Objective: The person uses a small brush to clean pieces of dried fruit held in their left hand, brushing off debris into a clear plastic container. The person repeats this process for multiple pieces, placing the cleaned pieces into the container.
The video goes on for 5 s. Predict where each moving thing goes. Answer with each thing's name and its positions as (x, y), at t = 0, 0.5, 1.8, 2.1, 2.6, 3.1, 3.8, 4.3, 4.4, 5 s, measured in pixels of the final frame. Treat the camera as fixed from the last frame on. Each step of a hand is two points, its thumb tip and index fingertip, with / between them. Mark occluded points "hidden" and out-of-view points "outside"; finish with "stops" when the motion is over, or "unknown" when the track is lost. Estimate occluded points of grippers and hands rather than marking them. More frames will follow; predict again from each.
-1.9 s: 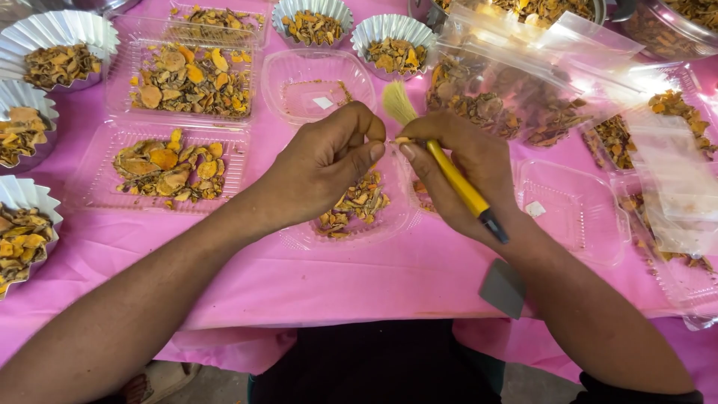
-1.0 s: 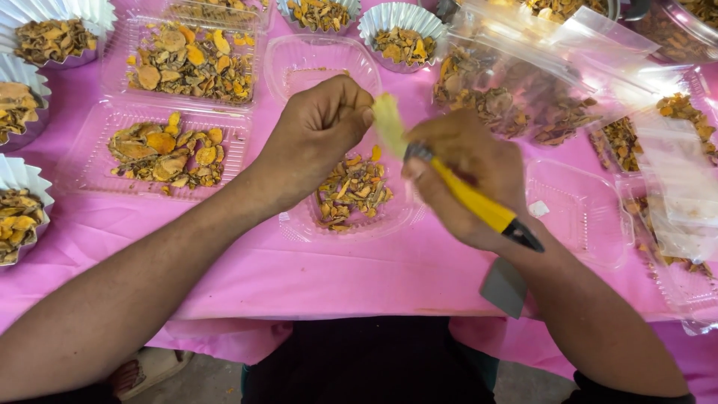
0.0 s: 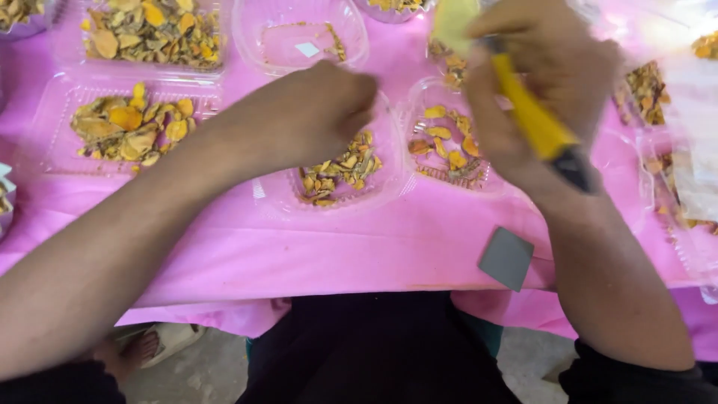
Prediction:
yellow-handled brush: (510, 84) (400, 139) (426, 136) (454, 130) (476, 134) (426, 130) (479, 122) (480, 108) (455, 109) (545, 71)
brown dried slice: hidden hidden (370, 100) (367, 94) (361, 85) (374, 99) (371, 79) (373, 74) (390, 95) hidden
left hand: (356, 109)/(338, 126) (295, 144)/(292, 152) (361, 99)/(361, 108) (367, 89)/(342, 109) (357, 79)/(341, 100) (369, 92)/(345, 120) (367, 81)/(345, 102) (363, 75)/(357, 94) (378, 98)/(380, 111) (343, 176)/(331, 171)
right hand: (486, 49)/(472, 31) (375, 129)/(356, 130) (382, 101)/(379, 91) (416, 102)/(442, 63) (433, 102)/(438, 96) (361, 129)/(384, 105) (442, 99)/(433, 92) (450, 70)/(427, 76) (407, 88)/(401, 91) (516, 22)/(517, 47)

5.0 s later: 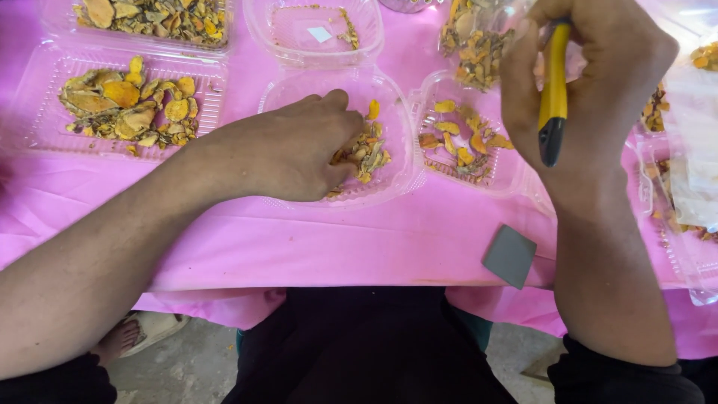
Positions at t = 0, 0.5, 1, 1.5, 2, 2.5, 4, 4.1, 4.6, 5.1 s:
yellow-handled brush: (555, 73) (438, 110) (434, 110) (479, 95) (477, 102) (501, 100) (461, 118) (459, 118) (476, 97) (470, 128)
bright orange dried slice: (372, 109) (372, 109) (384, 101) (396, 94) (408, 86) (390, 74) (395, 84) (395, 85) (376, 91) (388, 93)
left hand: (345, 171)/(333, 165) (343, 133)/(341, 133) (364, 124)/(363, 133) (384, 104)/(362, 117) (392, 85)/(393, 94) (382, 75)/(367, 98) (384, 92)/(389, 99) (384, 92)/(387, 101) (361, 98)/(361, 102) (352, 78)/(338, 78)
right hand: (530, 22)/(528, 47) (420, 123)/(376, 90) (419, 103)/(395, 90) (442, 70)/(425, 74) (414, 83)/(416, 107) (472, 67)/(500, 33) (393, 93)/(398, 96) (394, 92)/(398, 98) (427, 67)/(433, 35) (414, 105)/(413, 91)

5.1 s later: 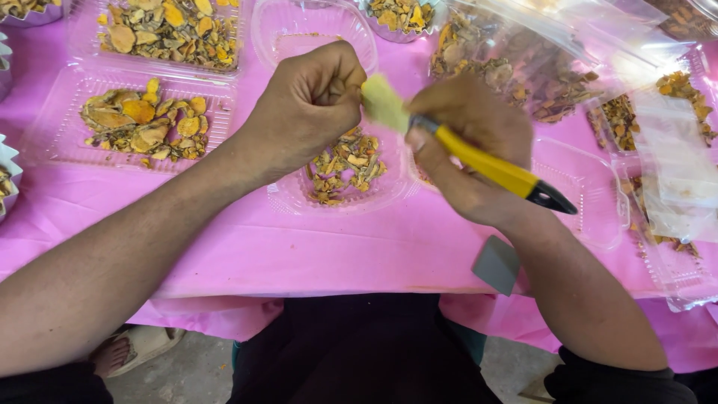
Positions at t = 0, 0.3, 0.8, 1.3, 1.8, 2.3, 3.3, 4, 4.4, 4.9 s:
yellow-handled brush: (460, 148) (455, 131) (511, 113) (448, 138) (433, 154) (436, 142) (489, 127) (451, 118) (450, 131) (461, 148)
bright orange dried slice: (387, 116) (394, 117) (455, 165) hidden hidden hidden hidden hidden hidden hidden
narrow brown dried slice: hidden hidden hidden hidden hidden (380, 134) (370, 101) (373, 97) (396, 110) hidden
left hand: (354, 102)/(343, 103) (388, 123)/(384, 133) (319, 142)/(313, 139) (317, 142)/(312, 145) (346, 157)/(329, 164) (374, 148)/(364, 146) (361, 110)/(350, 111) (361, 95)/(359, 108) (388, 126)/(382, 131) (381, 109)/(334, 114)
right hand: (411, 127)/(410, 115) (398, 118)/(400, 110) (488, 69)/(492, 96) (423, 112)/(425, 130) (397, 125)/(405, 144) (384, 131)/(388, 121) (454, 97)/(491, 61) (429, 104)/(415, 88) (402, 107)/(400, 108) (414, 136)/(421, 149)

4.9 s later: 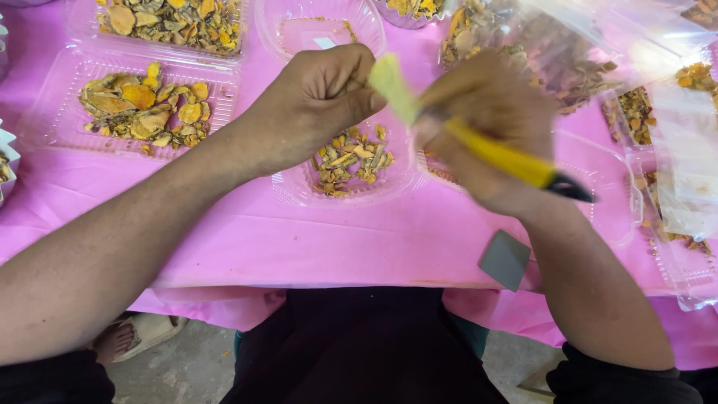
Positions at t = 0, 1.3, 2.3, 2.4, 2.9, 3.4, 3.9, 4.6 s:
yellow-handled brush: (471, 137) (467, 112) (443, 130) (459, 123) (491, 134) (485, 127) (441, 134) (528, 98)
long tan dried slice: hidden hidden (394, 114) (392, 121) (386, 111) (380, 90) (397, 95) (382, 84)
left hand: (386, 95)/(337, 101) (320, 137)/(311, 144) (392, 121)/(383, 133) (391, 113)/(380, 135) (383, 98)/(360, 116) (378, 87)/(360, 104) (389, 96)/(376, 107) (361, 109)/(350, 105)
right hand: (421, 124)/(428, 138) (438, 89)/(436, 92) (401, 119)/(406, 114) (429, 105)/(423, 80) (444, 116)/(444, 102) (454, 109)/(438, 105) (396, 113)/(393, 120) (497, 48)/(515, 27)

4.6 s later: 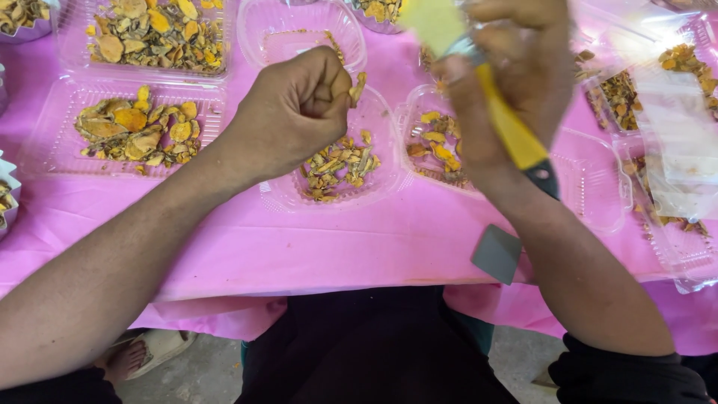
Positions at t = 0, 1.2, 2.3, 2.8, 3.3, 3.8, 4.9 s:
yellow-handled brush: (491, 92) (416, 173) (469, 119) (416, 139) (430, 135) (434, 136) (459, 114)
yellow dried slice: hidden hidden hidden (362, 131) (364, 126) (363, 124) (357, 89)
left hand: (340, 114)/(328, 111) (342, 102)/(333, 104) (293, 166)/(294, 150) (365, 140)/(344, 141) (355, 135)/(371, 118) (363, 134)/(368, 118) (342, 108)/(331, 117)
right hand: (457, 47)/(472, 25) (366, 163)/(378, 178) (449, 83)/(455, 100) (371, 126)/(368, 131) (375, 117)/(378, 130) (377, 118)/(382, 129) (410, 90)/(428, 80)

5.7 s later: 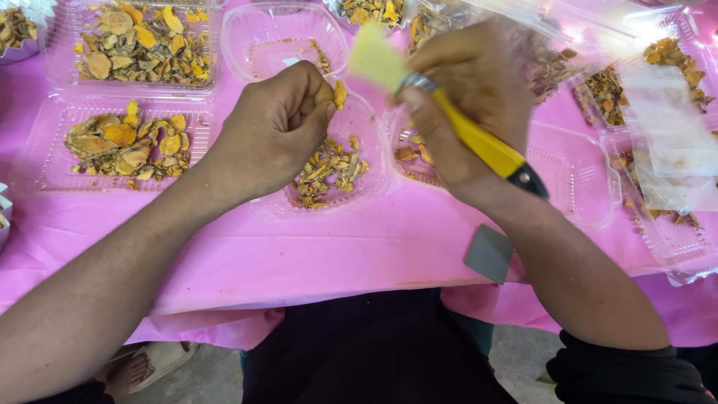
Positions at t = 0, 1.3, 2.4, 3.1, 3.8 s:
yellow-handled brush: (447, 109) (452, 110) (426, 165) (473, 99) (418, 134)
yellow dried slice: (340, 95) (345, 103) (340, 105) (420, 79) hidden
left hand: (325, 109)/(317, 122) (343, 122)/(324, 133) (339, 119)/(320, 130) (333, 150)/(330, 153) (295, 175)/(305, 178)
right hand: (410, 87)/(418, 65) (415, 81)/(422, 68) (383, 145)/(375, 150) (438, 52)/(438, 72) (394, 110)/(380, 112)

